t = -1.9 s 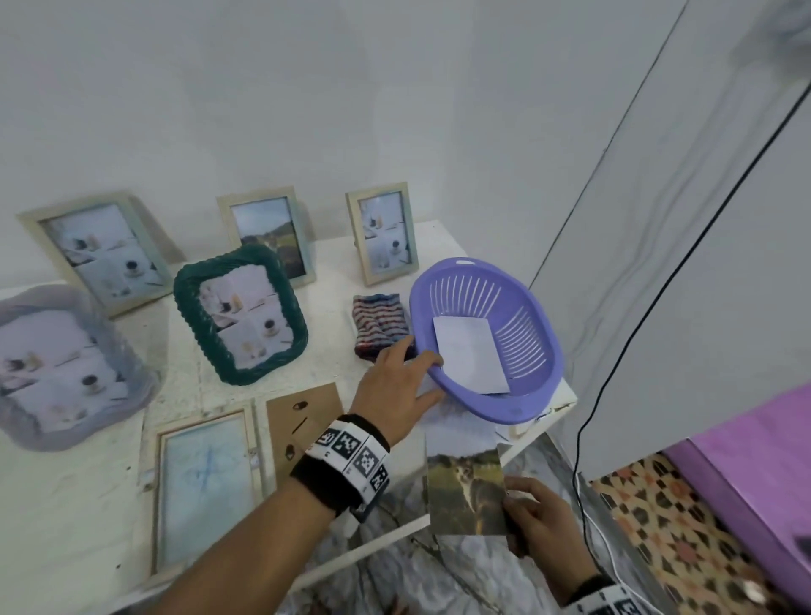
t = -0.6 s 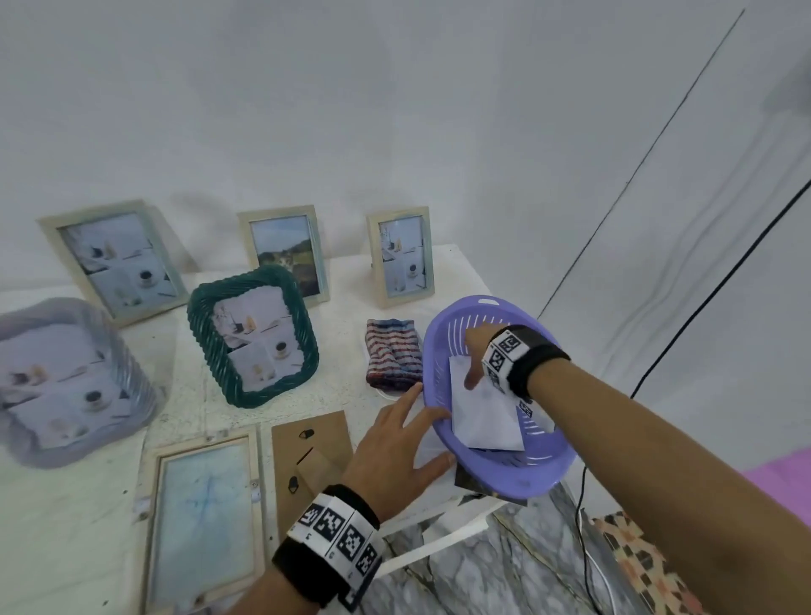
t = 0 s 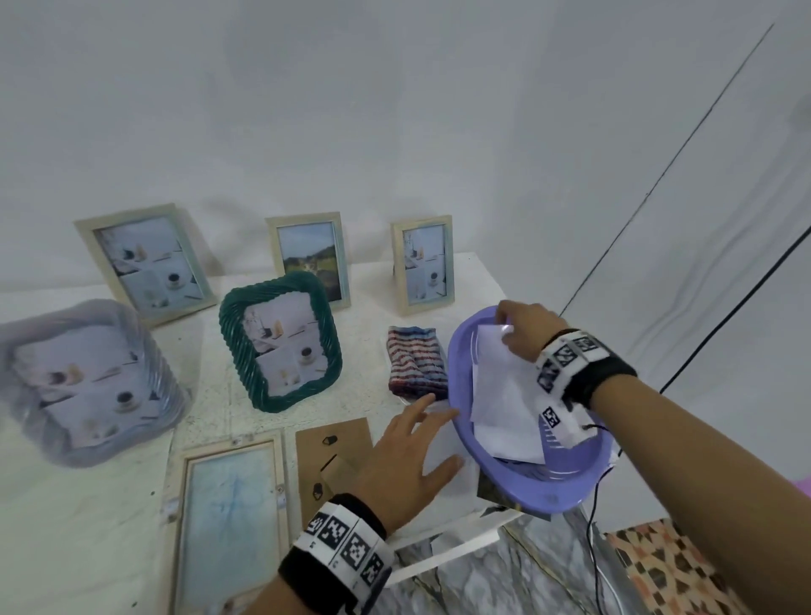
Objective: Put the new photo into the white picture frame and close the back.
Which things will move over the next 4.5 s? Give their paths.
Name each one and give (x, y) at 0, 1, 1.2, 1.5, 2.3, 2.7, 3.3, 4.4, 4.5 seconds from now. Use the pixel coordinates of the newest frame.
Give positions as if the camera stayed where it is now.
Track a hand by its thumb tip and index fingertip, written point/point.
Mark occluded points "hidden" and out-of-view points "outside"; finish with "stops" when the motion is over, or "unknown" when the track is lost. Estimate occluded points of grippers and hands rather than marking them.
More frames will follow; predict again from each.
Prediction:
new cat photo: (507, 393) (200, 500) (194, 528) (170, 536) (136, 558) (136, 558) hidden hidden hidden
brown backing board: (332, 467) (332, 467) (332, 467) (332, 467) (331, 484) (257, 502) (230, 515) (224, 519) (224, 519)
left hand: (460, 452)/(459, 409) (168, 498)/(167, 485) (158, 532)/(170, 493) (162, 537)/(179, 498) (166, 533)/(180, 493) (167, 536)/(178, 503) (168, 534)/(177, 495) (174, 531)/(190, 494) (174, 531)/(190, 494)
right hand: (514, 333)/(502, 324) (277, 472)/(277, 464) (274, 495)/(273, 487) (250, 492)/(264, 471) (329, 489)/(352, 464) (249, 509)/(281, 477) (275, 492)/(271, 477) (274, 487)/(297, 479) (274, 486)/(298, 479)

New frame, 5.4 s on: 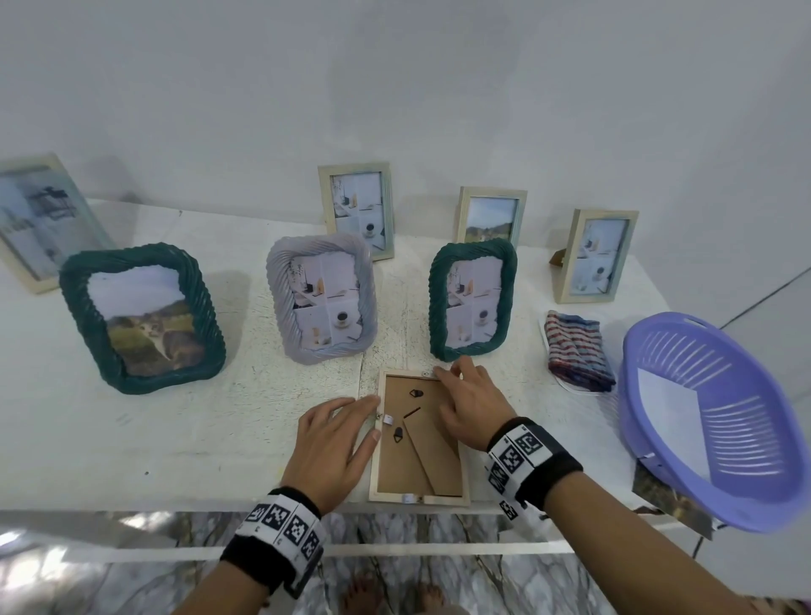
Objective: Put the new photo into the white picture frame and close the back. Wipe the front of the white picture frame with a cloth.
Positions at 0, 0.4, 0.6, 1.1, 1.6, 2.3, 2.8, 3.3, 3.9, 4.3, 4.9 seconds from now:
new cat photo: hidden hidden hidden hidden hidden (515, 428) (477, 404) (421, 391) (412, 383) (426, 347) (420, 361)
white picture frame: (419, 437) (419, 437) (419, 437) (419, 437) (419, 437) (510, 428) (470, 408) (417, 397) (410, 389) (427, 394) (418, 405)
striped cloth: (578, 351) (578, 351) (578, 351) (578, 351) (578, 351) (578, 351) (578, 351) (569, 326) (526, 351) (424, 384) (405, 400)
left hand: (374, 431)/(379, 404) (375, 431)/(380, 402) (376, 430)/(380, 402) (376, 432)/(380, 402) (378, 432)/(381, 397) (448, 390)/(458, 375) (419, 374)/(421, 345) (359, 364)/(360, 333) (361, 358)/(363, 324) (386, 365)/(386, 329) (370, 369)/(372, 336)
right hand: (444, 397)/(435, 367) (452, 411)/(424, 380) (426, 429)/(430, 378) (400, 501)/(421, 414) (415, 470)/(426, 408) (519, 405)/(516, 388) (526, 369)/(517, 365) (557, 336)/(570, 325) (518, 337)/(516, 316) (414, 403)/(414, 374) (407, 428)/(400, 406)

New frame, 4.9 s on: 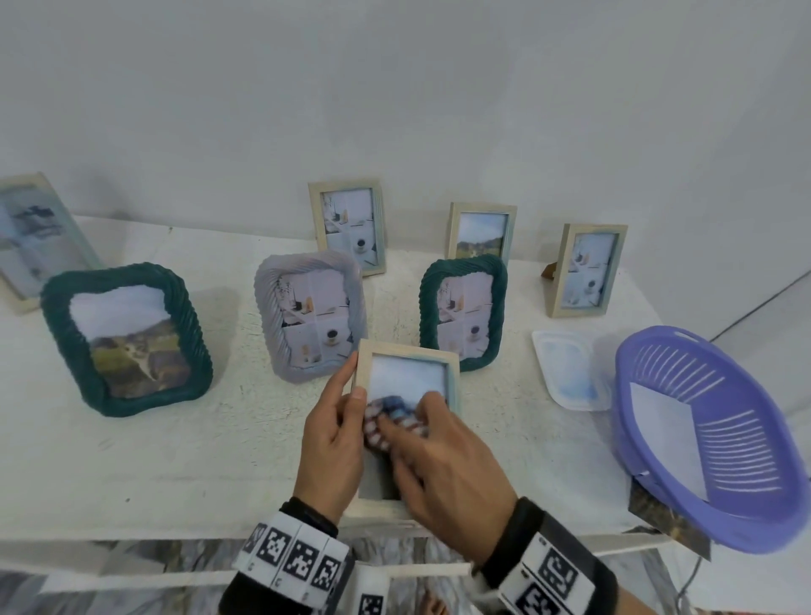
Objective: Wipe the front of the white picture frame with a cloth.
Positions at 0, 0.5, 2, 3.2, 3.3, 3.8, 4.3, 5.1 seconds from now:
new cat photo: (405, 384) (399, 447) (407, 398) (399, 421) (406, 424) (409, 442) (405, 382) (414, 437)
striped cloth: (393, 421) (415, 386) (400, 449) (433, 443) (450, 388) (424, 376) (396, 428) (440, 389)
left hand: (358, 390)/(360, 355) (364, 391)/(367, 357) (358, 374)/(363, 343) (353, 375)/(358, 342) (360, 377)/(366, 344) (373, 381)/(378, 347) (359, 378)/(367, 348) (373, 380)/(379, 348)
right hand: (396, 451)/(388, 427) (417, 417)/(406, 393) (412, 473)/(390, 452) (448, 457)/(434, 456) (454, 410)/(441, 402) (426, 402)/(416, 376) (407, 464)/(385, 440) (448, 415)/(430, 390)

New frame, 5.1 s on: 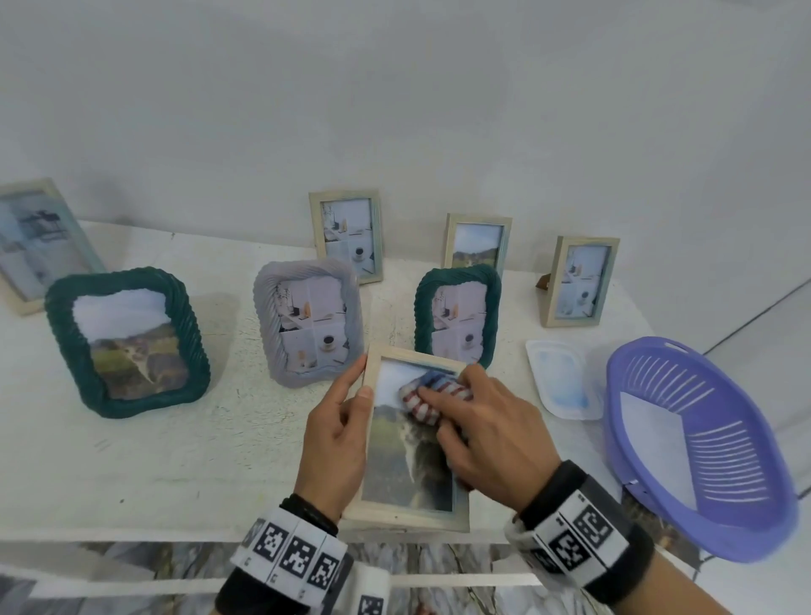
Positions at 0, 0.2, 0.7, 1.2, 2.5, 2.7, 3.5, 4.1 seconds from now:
new cat photo: (405, 441) (405, 435) (381, 418) (378, 414) (381, 391) (381, 387) (442, 381) (258, 122)
white picture frame: (412, 437) (410, 433) (382, 420) (379, 416) (385, 390) (389, 387) (445, 381) (257, 119)
striped cloth: (432, 394) (429, 380) (553, 344) (563, 365) (565, 373) stops
left hand: (366, 385)/(374, 354) (361, 384)/(366, 351) (332, 378)/(335, 344) (331, 373)/(335, 341) (397, 368)/(412, 364) (408, 358)/(386, 339) (372, 295)/(412, 319) (175, 9)/(229, 84)
right hand: (439, 420)/(423, 395) (435, 402)/(419, 375) (552, 359)/(557, 341) (521, 368)/(549, 351) (418, 403)/(418, 396) (429, 387)/(421, 394) (496, 331)/(461, 360) (317, 88)/(315, 77)

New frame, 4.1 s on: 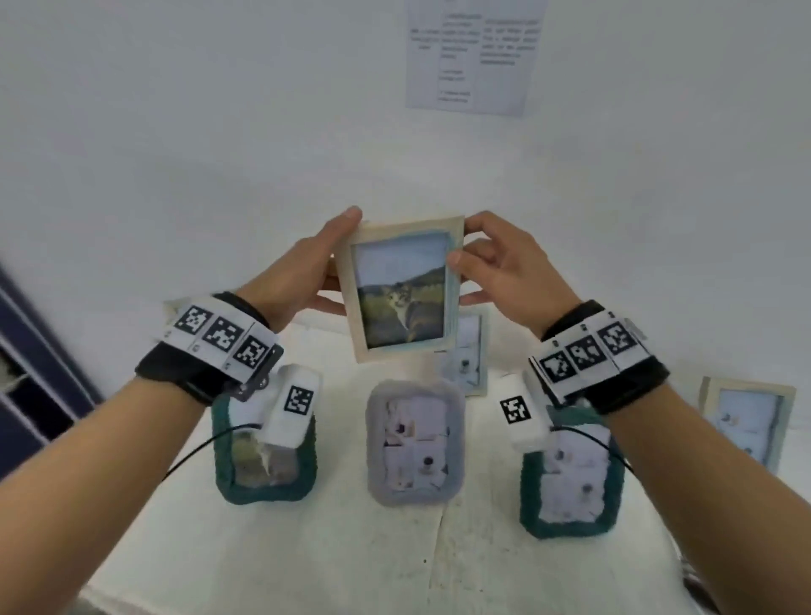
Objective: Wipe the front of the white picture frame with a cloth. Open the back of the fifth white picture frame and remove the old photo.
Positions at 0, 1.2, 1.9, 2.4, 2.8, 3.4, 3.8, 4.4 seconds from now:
new cat photo: (402, 290) (343, 329) (342, 341) stops
white picture frame: (402, 290) (342, 330) (342, 342) stops
white picture frame: (215, 330) (215, 330) (215, 330) (215, 330) (217, 323) (346, 308) (478, 512) outside
old room interior photo: (216, 332) (216, 332) (216, 332) (216, 332) (216, 321) (347, 309) (478, 511) (535, 595)
left hand: (355, 209)/(381, 249) (315, 303)/(317, 303) (294, 293)/(298, 293) (169, 302)/(171, 291) (169, 288)/(175, 280) (295, 236)/(308, 230) (439, 414)/(445, 403) outside/(496, 517)
right hand: (451, 254)/(450, 243) (375, 295)/(375, 299) (367, 286)/(371, 277) (247, 288)/(249, 281) (244, 274)/(252, 272) (395, 263)/(387, 250) (548, 469)/(531, 436) (611, 592)/(548, 566)

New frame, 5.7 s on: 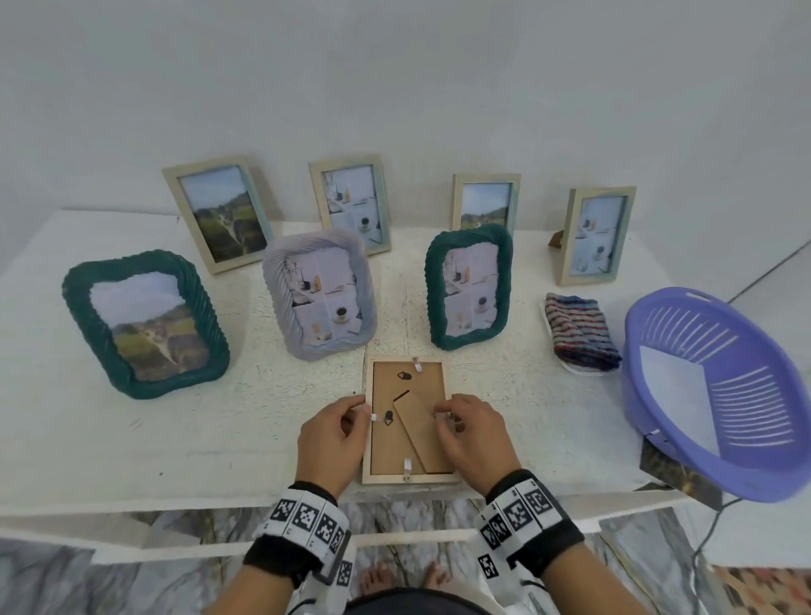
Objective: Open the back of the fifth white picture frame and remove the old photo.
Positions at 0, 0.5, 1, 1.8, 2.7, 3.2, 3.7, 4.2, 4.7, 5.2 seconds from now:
brown backing board: (409, 417) (411, 426) (411, 426) (411, 426) (411, 426) (411, 433) (453, 410) (489, 418) (502, 421) (502, 421)
old room interior photo: hidden hidden hidden hidden hidden hidden (399, 433) (399, 433) (397, 423) (401, 414)
left hand: (365, 406)/(366, 397) (378, 415)/(366, 397) (375, 407)/(364, 406) (383, 423)/(373, 412) (380, 426)/(377, 411) (373, 428)/(376, 414) (373, 429)/(375, 413) stops
right hand: (437, 418)/(433, 412) (441, 423)/(444, 415) (446, 421)/(440, 396) (430, 367)/(434, 366) (412, 511)/(410, 502) (409, 463)/(435, 433) (457, 420)/(479, 398) (456, 436)/(479, 399) (383, 477)/(404, 382) (387, 453)/(412, 370)

